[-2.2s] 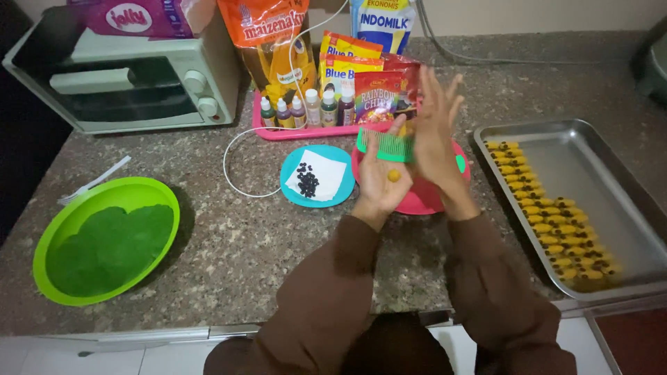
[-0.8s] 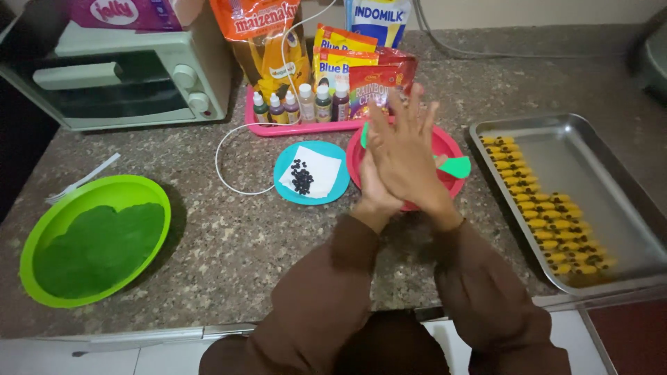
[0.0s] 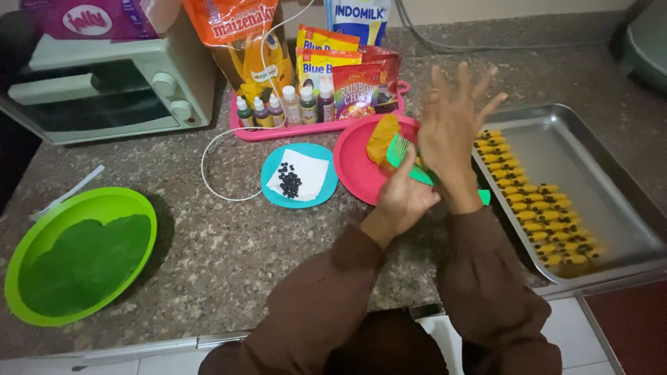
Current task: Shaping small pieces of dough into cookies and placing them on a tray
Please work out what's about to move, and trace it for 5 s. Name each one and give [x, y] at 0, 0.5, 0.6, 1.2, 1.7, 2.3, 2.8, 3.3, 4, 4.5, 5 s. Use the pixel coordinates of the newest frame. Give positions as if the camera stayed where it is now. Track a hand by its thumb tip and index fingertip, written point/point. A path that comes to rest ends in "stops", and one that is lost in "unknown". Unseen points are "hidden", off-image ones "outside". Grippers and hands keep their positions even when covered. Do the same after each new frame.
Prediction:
green plastic comb: [421, 173] [373, 148] [372, 146] [386, 152] [411, 164] [422, 174] [387, 153] [360, 152] [261, 154] [264, 154] [267, 154]
small yellow dough piece: hidden [365, 137] [369, 137] [383, 122] hidden hidden [379, 133] [354, 140] [238, 148] [242, 150] [245, 150]
left hand: [410, 144]/[443, 141] [353, 123]/[380, 113] [349, 122]/[378, 114] [367, 123]/[404, 119] [399, 136]/[436, 139] [409, 138]/[432, 148] [365, 124]/[397, 130] [339, 125]/[369, 126] [214, 143]/[244, 125] [219, 144]/[248, 127] [223, 144]/[253, 128]
right hand: [433, 93]/[432, 65] [373, 143]/[373, 126] [368, 147]/[367, 132] [381, 118]/[372, 110] [416, 98]/[416, 112] [433, 92]/[424, 107] [378, 144]/[377, 127] [360, 149]/[356, 132] [293, 181]/[288, 177] [302, 184]/[299, 181] [291, 186]/[290, 184]

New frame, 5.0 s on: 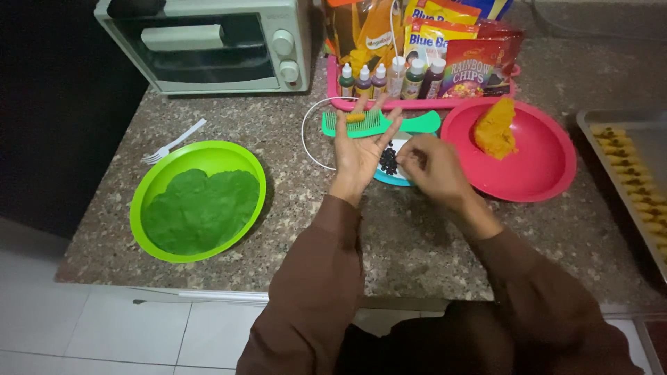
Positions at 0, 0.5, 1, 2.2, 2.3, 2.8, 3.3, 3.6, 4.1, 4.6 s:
green plastic comb: [377, 124] [391, 127] [390, 133] [376, 123] [375, 124] [375, 124] [421, 154] [425, 161] [412, 154] [424, 159]
small yellow dough piece: [356, 117] [375, 119] [384, 121] [355, 117] [354, 116] [354, 117] [417, 136] [421, 139] stops
left hand: [338, 108]/[366, 95] [358, 104]/[390, 93] [371, 109]/[400, 99] [337, 108]/[365, 94] [336, 108]/[363, 93] [338, 108]/[363, 93] [402, 118]/[428, 125] [412, 120]/[435, 132] stops
right hand: [402, 160]/[402, 157] [410, 143]/[415, 136] [391, 128]/[392, 123] [407, 148]/[403, 148] [407, 158]/[402, 160] [404, 160]/[401, 160] [427, 130]/[425, 122] [426, 135]/[424, 129] [419, 144]/[417, 130] [424, 133]/[420, 124]

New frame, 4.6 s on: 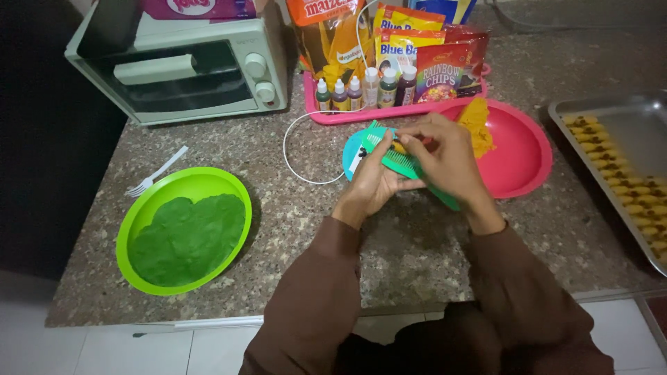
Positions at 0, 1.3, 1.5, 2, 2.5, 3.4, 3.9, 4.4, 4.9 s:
green plastic comb: [403, 166] [405, 165] [403, 162] [403, 161] [423, 155] [487, 191] [491, 190] [456, 167] [346, 126]
small yellow dough piece: [399, 147] [396, 148] [393, 143] [402, 143] [489, 132] [663, 168] outside outside hidden
left hand: [387, 126]/[410, 137] [379, 125]/[408, 135] [374, 125]/[407, 127] [377, 127]/[408, 131] [389, 130]/[424, 119] [463, 152]/[498, 155] [468, 154]/[499, 155] [426, 133]/[458, 127] [308, 120]/[331, 98]
right hand: [399, 141]/[395, 134] [401, 144]/[402, 133] [399, 150]/[400, 137] [402, 151]/[402, 137] [483, 145]/[489, 129] [663, 167]/[660, 160] outside/[663, 164] outside [511, 115]/[505, 109]

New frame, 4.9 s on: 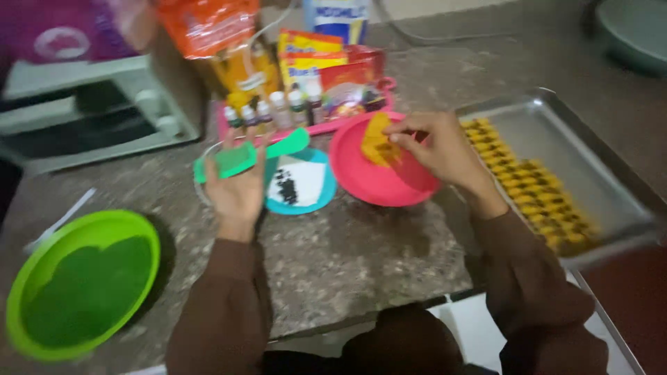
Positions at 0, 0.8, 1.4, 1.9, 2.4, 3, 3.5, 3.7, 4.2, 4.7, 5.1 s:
green plastic comb: [250, 156] [266, 159] stops
small yellow dough piece: hidden hidden hidden hidden [404, 146] [407, 156] [410, 163] stops
left hand: [207, 156]/[230, 131] [223, 155]/[247, 133] [225, 156]/[250, 134] stops
right hand: [392, 136]/[386, 130] [393, 163]/[397, 147] [401, 154]/[401, 153] [402, 156]/[406, 156] [408, 145]/[404, 143] [406, 150]/[403, 149] [420, 156]/[415, 157] [409, 156]/[406, 150] [405, 158]/[404, 159] [425, 158]/[421, 157] [417, 156]/[415, 162]

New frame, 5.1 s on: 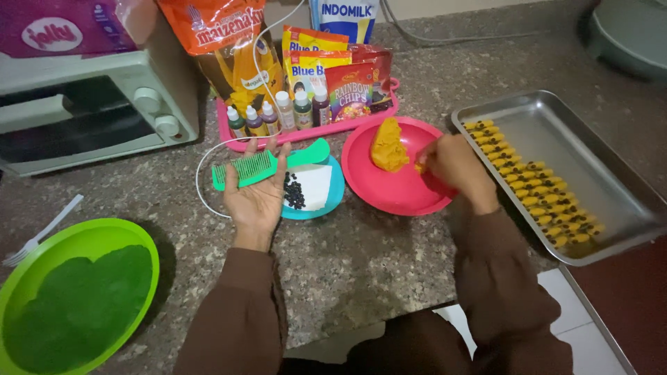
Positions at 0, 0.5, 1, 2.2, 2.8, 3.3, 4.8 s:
small yellow dough piece: [419, 167] [417, 172] [416, 161] [416, 164] [414, 164] [412, 164] [411, 179]
right hand: [424, 158]/[422, 165] [416, 169]/[411, 167] [417, 158]/[411, 156] [422, 151]/[420, 148] [417, 163]/[421, 162] [412, 166]/[406, 162] [409, 183]/[407, 175]

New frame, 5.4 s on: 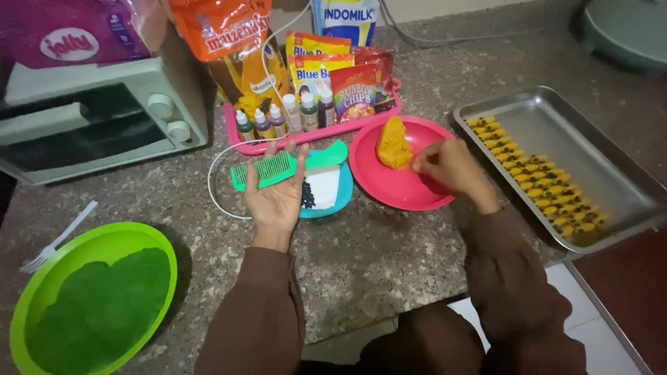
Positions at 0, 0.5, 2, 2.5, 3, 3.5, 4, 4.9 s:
green plastic comb: [289, 166] [288, 165] [292, 165] [291, 166] [298, 164] [304, 169] [310, 165] [344, 168]
small yellow dough piece: [417, 167] [430, 165] [420, 158] [421, 165] [292, 200] hidden hidden hidden
left hand: [251, 164]/[274, 142] [251, 163]/[273, 142] [258, 161]/[279, 141] [256, 162]/[276, 142] [265, 161]/[287, 137] [276, 154]/[303, 132] [234, 159]/[283, 144] [269, 163]/[288, 147]
right hand: [412, 168]/[412, 166] [431, 163]/[432, 163] [420, 162]/[417, 158] [421, 167]/[417, 159] [290, 205]/[288, 196] [238, 245]/[200, 190] [245, 205]/[220, 160] [254, 176]/[245, 125]

